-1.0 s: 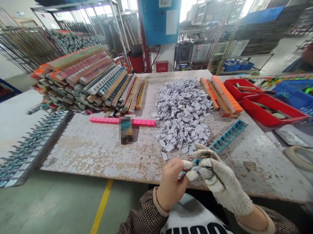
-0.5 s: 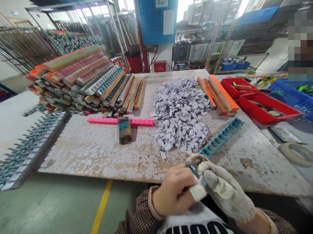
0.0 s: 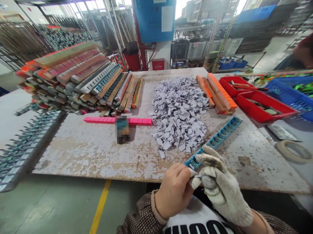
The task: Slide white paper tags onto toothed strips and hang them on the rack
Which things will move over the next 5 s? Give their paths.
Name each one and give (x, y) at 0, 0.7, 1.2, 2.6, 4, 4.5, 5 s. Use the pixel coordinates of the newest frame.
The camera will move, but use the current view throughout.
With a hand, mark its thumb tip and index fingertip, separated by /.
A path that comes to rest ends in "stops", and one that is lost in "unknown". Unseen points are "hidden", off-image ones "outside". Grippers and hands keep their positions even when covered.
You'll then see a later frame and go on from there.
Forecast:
blue toothed strip: (214, 143) (209, 145) (208, 142) (209, 145) hidden (215, 142) (212, 144)
white paper tag: (198, 177) (197, 162) (195, 163) hidden hidden hidden hidden
white paper tag: hidden hidden hidden hidden (195, 165) (204, 176) (210, 158)
left hand: (195, 180)/(192, 188) (190, 182)/(183, 170) (189, 182)/(183, 171) (169, 152)/(168, 146) (194, 166)/(181, 175) (205, 178)/(188, 188) (199, 176)/(191, 168)
right hand: (208, 165)/(205, 151) (197, 159)/(197, 161) (196, 158)/(194, 160) (206, 158)/(205, 160) unknown

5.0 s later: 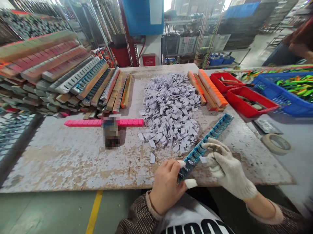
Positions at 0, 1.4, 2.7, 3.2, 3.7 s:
blue toothed strip: (205, 146) (198, 152) (201, 152) (198, 154) (197, 154)
white paper tag: (203, 160) (190, 168) hidden hidden hidden
white paper tag: hidden hidden (198, 171) (202, 156) (196, 160)
left hand: (194, 181)/(186, 173) (175, 152)/(175, 145) (197, 172)/(185, 184) (175, 153)/(172, 148) (163, 142)/(161, 140)
right hand: (209, 157)/(205, 160) (191, 162)/(194, 165) (212, 159)/(202, 153) (209, 152)/(200, 145) (197, 156)/(195, 160)

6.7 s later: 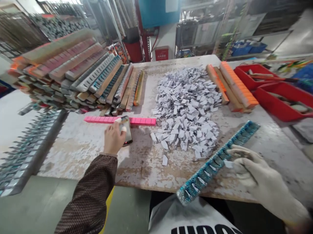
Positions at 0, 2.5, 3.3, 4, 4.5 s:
white paper tag: (229, 164) (216, 182) (231, 158) (223, 154) hidden
left hand: (126, 130)/(125, 124) (215, 190)/(209, 194) (203, 189)/(199, 175) (201, 197)/(198, 178) (228, 178)/(214, 173)

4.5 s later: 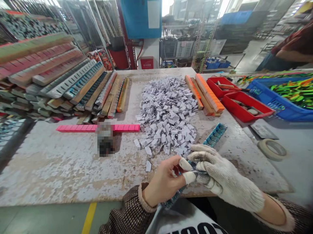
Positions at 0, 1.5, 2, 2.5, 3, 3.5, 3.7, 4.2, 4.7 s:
white paper tag: (198, 172) (194, 172) (196, 175) (196, 175) (201, 156) (199, 159) (198, 157) stops
left hand: (200, 177)/(189, 174) (193, 176)/(190, 169) (196, 184)/(187, 186) (197, 181)/(188, 182) (173, 185)/(172, 184) (175, 196)/(174, 187) (175, 197)/(174, 186) (175, 201)/(174, 185) (176, 201)/(174, 185)
right hand: (199, 172)/(192, 168) (200, 170)/(198, 174) unknown

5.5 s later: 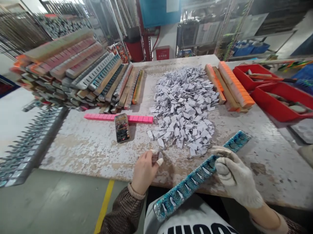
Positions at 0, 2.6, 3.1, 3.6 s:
left hand: (159, 160)/(156, 157) (122, 130)/(120, 125) (153, 138)/(153, 131) (147, 138)/(151, 136)

